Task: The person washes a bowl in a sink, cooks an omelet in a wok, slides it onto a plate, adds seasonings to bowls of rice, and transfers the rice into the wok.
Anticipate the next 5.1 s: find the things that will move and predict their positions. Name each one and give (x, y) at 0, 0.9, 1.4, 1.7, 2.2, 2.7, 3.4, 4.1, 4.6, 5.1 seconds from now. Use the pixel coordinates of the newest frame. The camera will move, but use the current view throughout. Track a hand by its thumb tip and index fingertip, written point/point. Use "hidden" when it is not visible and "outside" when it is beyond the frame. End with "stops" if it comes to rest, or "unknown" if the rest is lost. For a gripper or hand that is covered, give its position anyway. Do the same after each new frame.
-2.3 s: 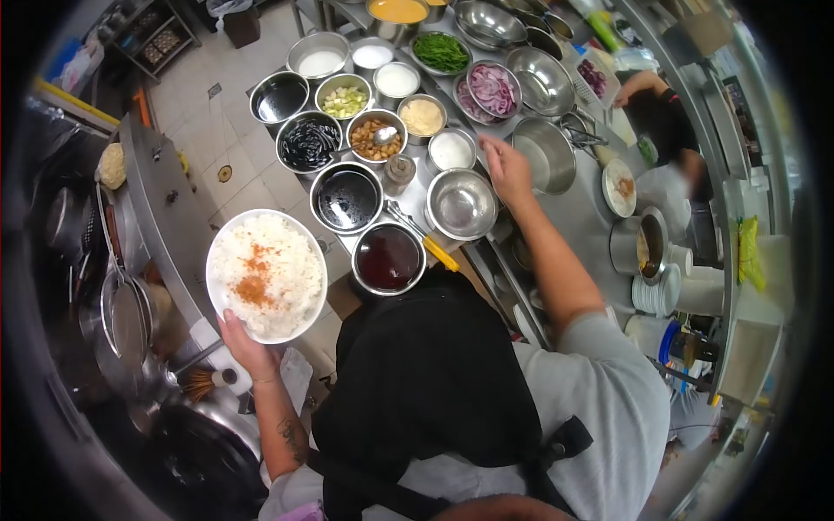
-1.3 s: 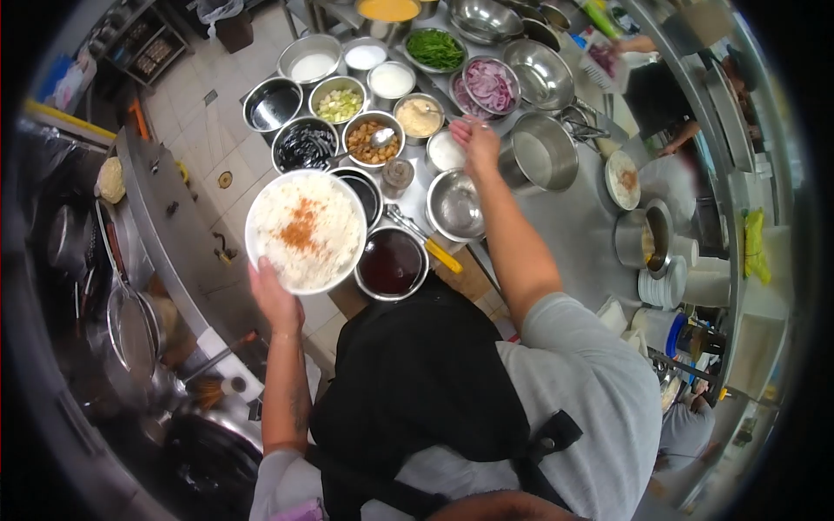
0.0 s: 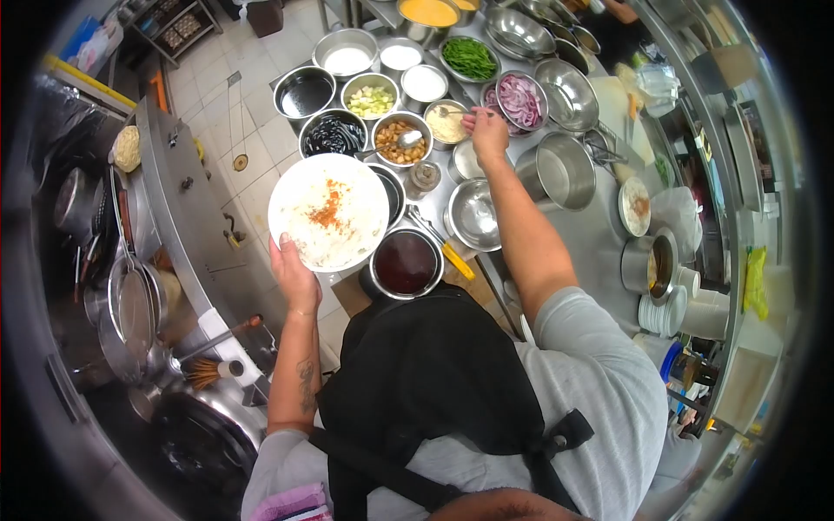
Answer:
white bowl of seasoned rice: (328, 212) (349, 190) (349, 196) (343, 200) (349, 187) (344, 185) (353, 153) (314, 195) (317, 175) (315, 195)
small metal spoon: (456, 112) (391, 158) (477, 124) (477, 140) (376, 173) (441, 91) (375, 124) (414, 61) (410, 55) (523, 140)
left hand: (284, 232)/(288, 216) (304, 207)/(309, 191) (303, 215)/(307, 198) (298, 220)/(301, 203) (304, 203)/(310, 189) (299, 204)/(305, 189) (308, 168)/(314, 154) (273, 220)/(275, 204) (277, 200)/(278, 186) (272, 223)/(275, 205)
right hand: (478, 104)/(469, 105) (447, 167)/(431, 158) (499, 130)/(493, 124) (502, 130)/(494, 125) (432, 192)/(417, 179) (463, 92)/(459, 89) (428, 141)/(412, 134) (433, 59)/(427, 58) (449, 55)/(436, 53) (551, 148)/(548, 143)

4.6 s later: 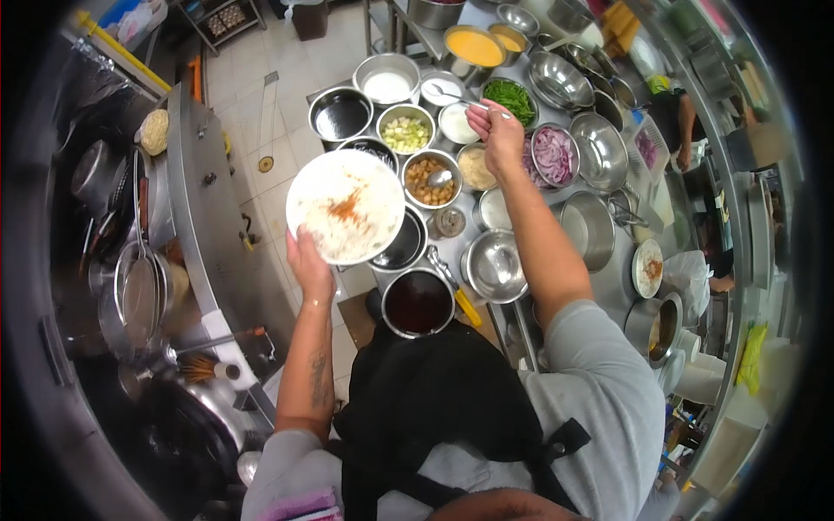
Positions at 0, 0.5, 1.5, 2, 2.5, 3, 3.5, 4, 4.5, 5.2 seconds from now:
white bowl of seasoned rice: (345, 206) (342, 228) (284, 501) (258, 514) (267, 517) (239, 504) (203, 485) (197, 478) (163, 475) (164, 489)
small metal spoon: (455, 96) (553, 196) hidden hidden hidden hidden hidden hidden hidden hidden
long metal ladle with wooden handle: (186, 349) (186, 349) (198, 367) (159, 432) (173, 438) (159, 442) (181, 482) (196, 487) (164, 472) (169, 452)
left hand: (302, 225)/(305, 210) (295, 249)/(300, 231) outside/(287, 517) outside outside outside/(252, 517) (213, 505)/(212, 502) (188, 489)/(194, 493) (171, 477)/(162, 482) (181, 507)/(178, 499)
right hand: (493, 103)/(481, 98) (581, 222)/(579, 216) (244, 341)/(237, 328) (192, 415)/(169, 408) (193, 429)/(172, 427) (177, 421)/(161, 425) (200, 452)/(180, 456) (205, 475)/(199, 465) (177, 458)/(169, 443) (193, 437)/(176, 439)

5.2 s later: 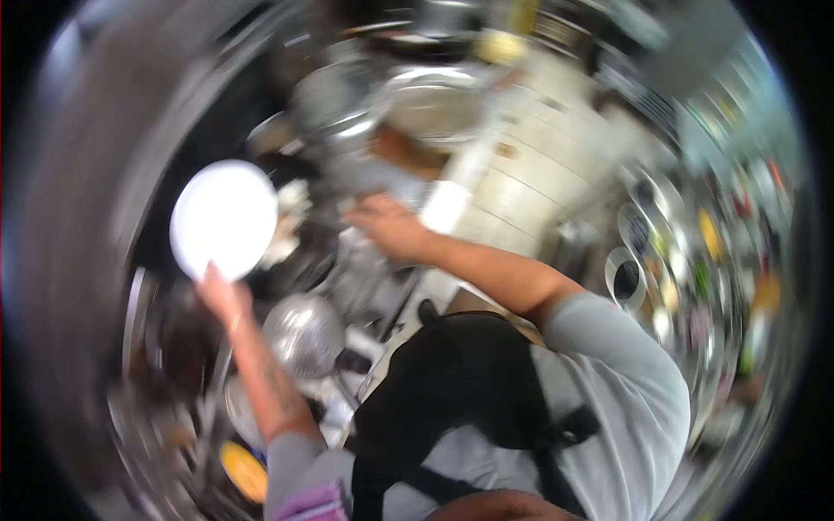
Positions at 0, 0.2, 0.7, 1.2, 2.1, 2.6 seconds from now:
white bowl of seasoned rice: (224, 220) (394, 207) (647, 407) (637, 433) hidden hidden
second white bowl of seasoned rice: hidden hidden (672, 456) (675, 453) (594, 337) (235, 270)
long metal ladle with wooden handle: (328, 208) hidden hidden hidden (422, 298) (325, 220)
left hand: (214, 256)/(220, 247) (362, 230)/(365, 217) (655, 387)/(648, 390) (646, 420)/(637, 412) (558, 354)/(557, 321) (234, 280)/(208, 278)
right hand: (368, 233)/(348, 212) (514, 268)/(512, 253) (660, 459)/(656, 455) (660, 452)/(665, 451) (603, 346)/(599, 327) (379, 238)/(365, 212)

